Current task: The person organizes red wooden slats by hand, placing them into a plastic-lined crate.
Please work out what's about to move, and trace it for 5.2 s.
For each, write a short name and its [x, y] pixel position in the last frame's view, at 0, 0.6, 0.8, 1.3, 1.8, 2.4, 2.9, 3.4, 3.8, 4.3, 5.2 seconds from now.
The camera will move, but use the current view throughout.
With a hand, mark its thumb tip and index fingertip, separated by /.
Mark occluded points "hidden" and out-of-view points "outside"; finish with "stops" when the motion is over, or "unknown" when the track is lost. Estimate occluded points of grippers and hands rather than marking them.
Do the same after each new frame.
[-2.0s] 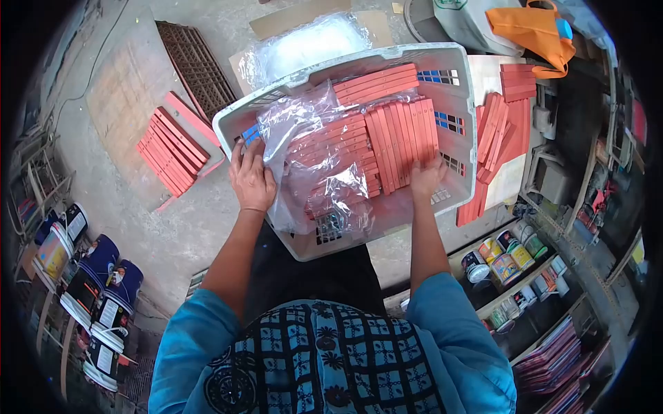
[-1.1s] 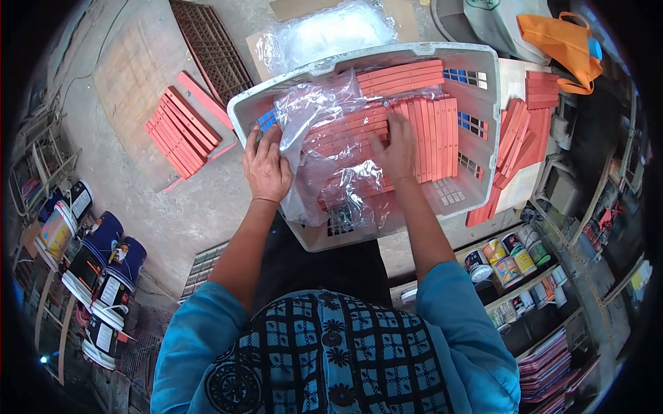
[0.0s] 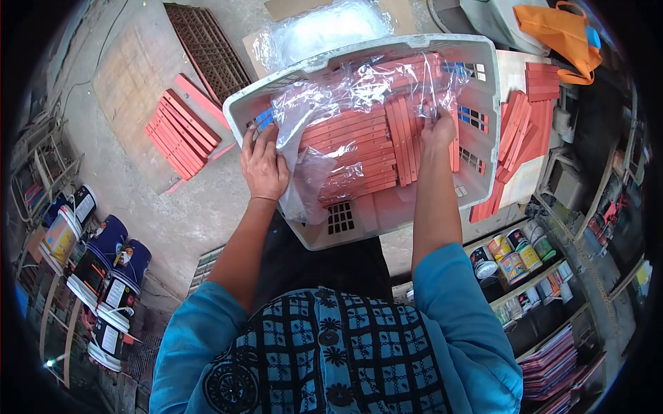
clear plastic sheet: [399, 85] [399, 83] [397, 82] [396, 82] [387, 83] [391, 80] [398, 80] [394, 79] [400, 79] [402, 77] [412, 77]
translucent plastic sheet: [297, 162] [297, 164] [295, 165] [296, 166] [296, 167] [322, 171] [378, 166] stops
left hand: [277, 154]/[276, 139] [276, 154]/[276, 138] [276, 154]/[276, 140] [277, 153]/[275, 143] [276, 154]/[277, 144] [317, 183]/[310, 167] [360, 97]/[357, 76] [351, 107]/[338, 78] [378, 115]/[383, 91] [389, 105]/[388, 83] [398, 98]/[392, 75]
right hand: [439, 106]/[438, 104] [430, 88]/[441, 77] [421, 68]/[427, 53] [423, 64]/[424, 62] [393, 69]/[427, 56] [418, 78]/[426, 65] [425, 92]/[432, 81] [412, 76]/[432, 58] [441, 74]/[444, 65] [451, 108]/[455, 95] [506, 127]/[534, 127]

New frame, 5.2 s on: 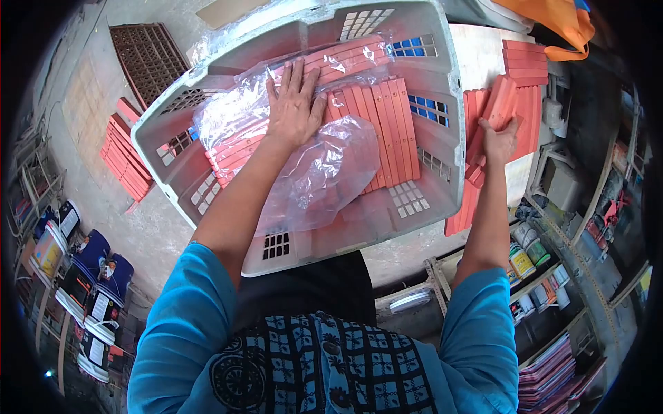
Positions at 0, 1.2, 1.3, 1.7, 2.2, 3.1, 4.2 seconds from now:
bundle of red wooden slats: [495, 118] [319, 69] [327, 68] [322, 68] [317, 69] [333, 65] [333, 65]
bundle of red wooden slats: hidden [490, 147] [490, 147] [490, 147] [490, 147] [490, 147] [518, 180]
left hand: [322, 95]/[315, 68] [243, 81]/[258, 73] [253, 77]/[264, 72] [260, 74]/[281, 67] [270, 72]/[287, 72] [272, 96]/[253, 77] [308, 238]/[300, 201]
right hand: [481, 120]/[518, 118] [311, 44]/[373, 75] [321, 44]/[377, 74] [340, 51]/[374, 49] [362, 52]/[365, 31] [365, 118]/[383, 91] [496, 184]/[510, 180]

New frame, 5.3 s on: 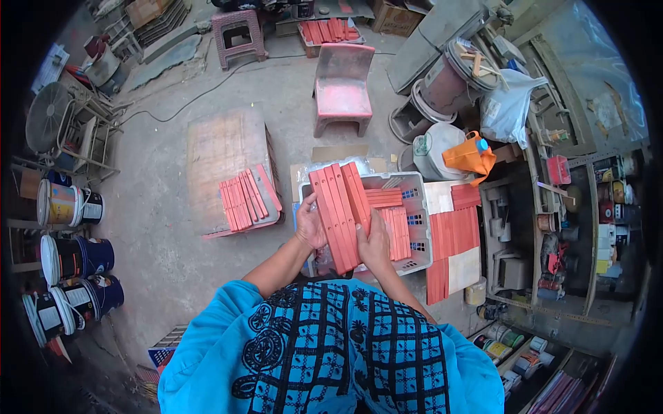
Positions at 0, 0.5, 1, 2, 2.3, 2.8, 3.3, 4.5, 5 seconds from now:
bundle of red wooden slats: [341, 215] [341, 219] [367, 234] [361, 241] [343, 223] [333, 211] [339, 203] stops
red wooden slat: hidden hidden hidden [333, 245] [287, 233] [245, 247] [248, 240] [267, 240] [273, 237]
red wooden slat: hidden hidden hidden [340, 244] [293, 230] [249, 245] [252, 238] [271, 238] [277, 234]
left hand: [311, 193]/[344, 195] [317, 197]/[345, 198] [353, 211]/[374, 217] [329, 221]/[353, 224] [277, 212]/[300, 209] [229, 232]/[246, 225] [233, 226]/[251, 219] [253, 224]/[270, 220] [260, 221]/[278, 218]
right hand: [361, 227]/[373, 207] [348, 232]/[369, 211] [367, 240]/[388, 221] [358, 240]/[377, 218] [346, 210]/[362, 206] [336, 199]/[352, 205] [344, 223]/[340, 196] [334, 206]/[322, 195] [335, 206]/[323, 197]

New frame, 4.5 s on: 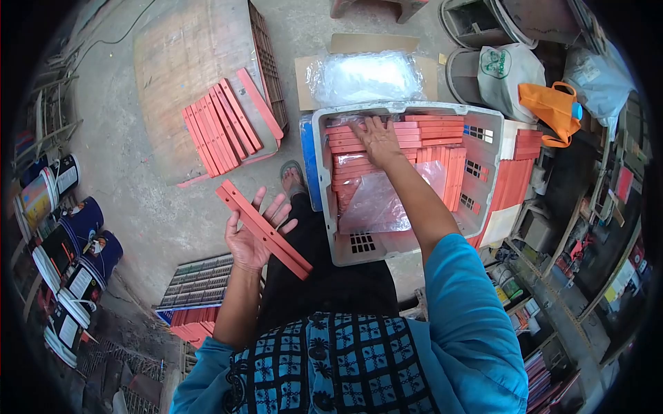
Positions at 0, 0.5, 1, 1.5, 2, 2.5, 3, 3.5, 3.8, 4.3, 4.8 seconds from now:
red wooden slat: [262, 233] [272, 228] [288, 228] [315, 216] [325, 215] [317, 221] [321, 220] [324, 219] [329, 220] [342, 225] [356, 209]
red wooden slat: [268, 227] [278, 222] [296, 222] [324, 211] [372, 152] [372, 123] [371, 121] [371, 120] [372, 120] [372, 121] hidden
left hand: [233, 210]/[263, 189] [244, 205]/[277, 185] [262, 204]/[296, 185] [295, 200]/[313, 173] [309, 201]/[331, 184] [302, 206]/[323, 190] unknown
right hand: [370, 141]/[351, 121] [371, 140]/[352, 122] [373, 144]/[355, 123] [335, 233]/[329, 210] [406, 178]/[400, 160] [386, 131]/[379, 121] [413, 134]/[422, 117] [412, 148]/[422, 121] [414, 149]/[422, 121] [381, 143]/[365, 125] [408, 145]/[401, 113]

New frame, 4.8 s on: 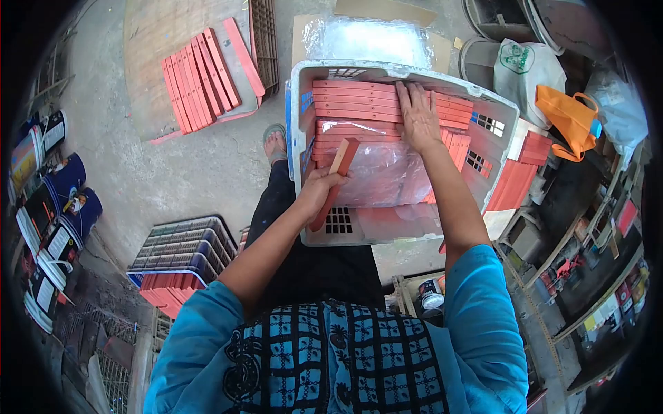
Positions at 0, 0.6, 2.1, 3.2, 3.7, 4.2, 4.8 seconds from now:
translucent plastic sheet: [379, 174] [379, 174] [379, 174] [379, 174] [379, 174] [419, 202] [452, 217]
bundle of red wooden slats: [363, 102] [376, 108] [369, 103] [359, 103] [387, 119] [460, 183] [508, 201]
red wooden slat: [334, 184] [349, 179] [339, 183] [346, 171] [349, 175] [375, 207] [376, 230]
left hand: [342, 177]/[351, 177] [356, 184]/[356, 183] [346, 176]/[351, 170] [352, 175]/[353, 172] [352, 180]/[353, 176] [375, 217]/[368, 211] [375, 247]/[385, 237]
right hand: [406, 120]/[403, 82] [415, 136]/[421, 96] [412, 128]/[421, 92] [392, 123]/[392, 84] [413, 158]/[433, 122] [436, 214]/[467, 207] [494, 208]/[504, 218]

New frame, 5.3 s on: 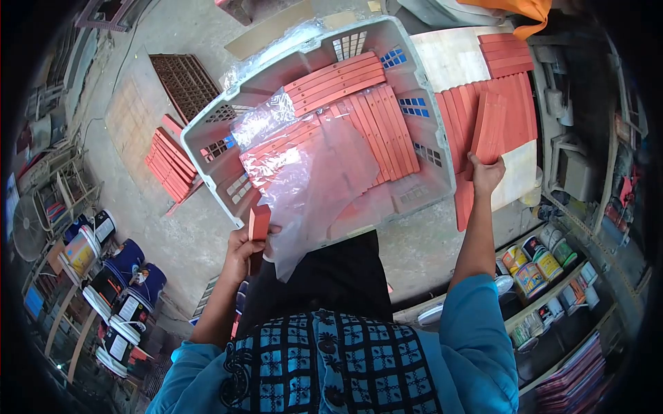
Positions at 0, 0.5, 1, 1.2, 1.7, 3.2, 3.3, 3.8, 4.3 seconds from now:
translucent plastic sheet: [319, 188] [339, 229] [350, 154] [357, 124] [352, 120] [361, 127] stops
bundle of red wooden slats: [486, 132] [474, 133] [474, 133] [474, 133] [474, 133] [476, 132] [483, 132] [371, 99] [371, 88]
red wooden slat: [257, 236] [301, 274] [261, 95] [289, 112] [316, 162] [328, 150] [328, 158] [332, 163] [338, 164]
left hand: [261, 248]/[276, 235] [290, 284]/[308, 267] [259, 117]/[275, 98] [289, 130]/[298, 114] [316, 145]/[329, 134] [325, 133]/[329, 123] [324, 142]/[330, 142] [332, 145]/[338, 144] [336, 147]/[333, 138]
right hand: [470, 155]/[501, 157] [460, 137]/[491, 120] [399, 147]/[401, 136] [400, 123]/[405, 113] [407, 115]/[412, 97] [465, 136]/[494, 120] [474, 135]/[503, 122] [367, 125]/[387, 84] [359, 103]/[384, 81]

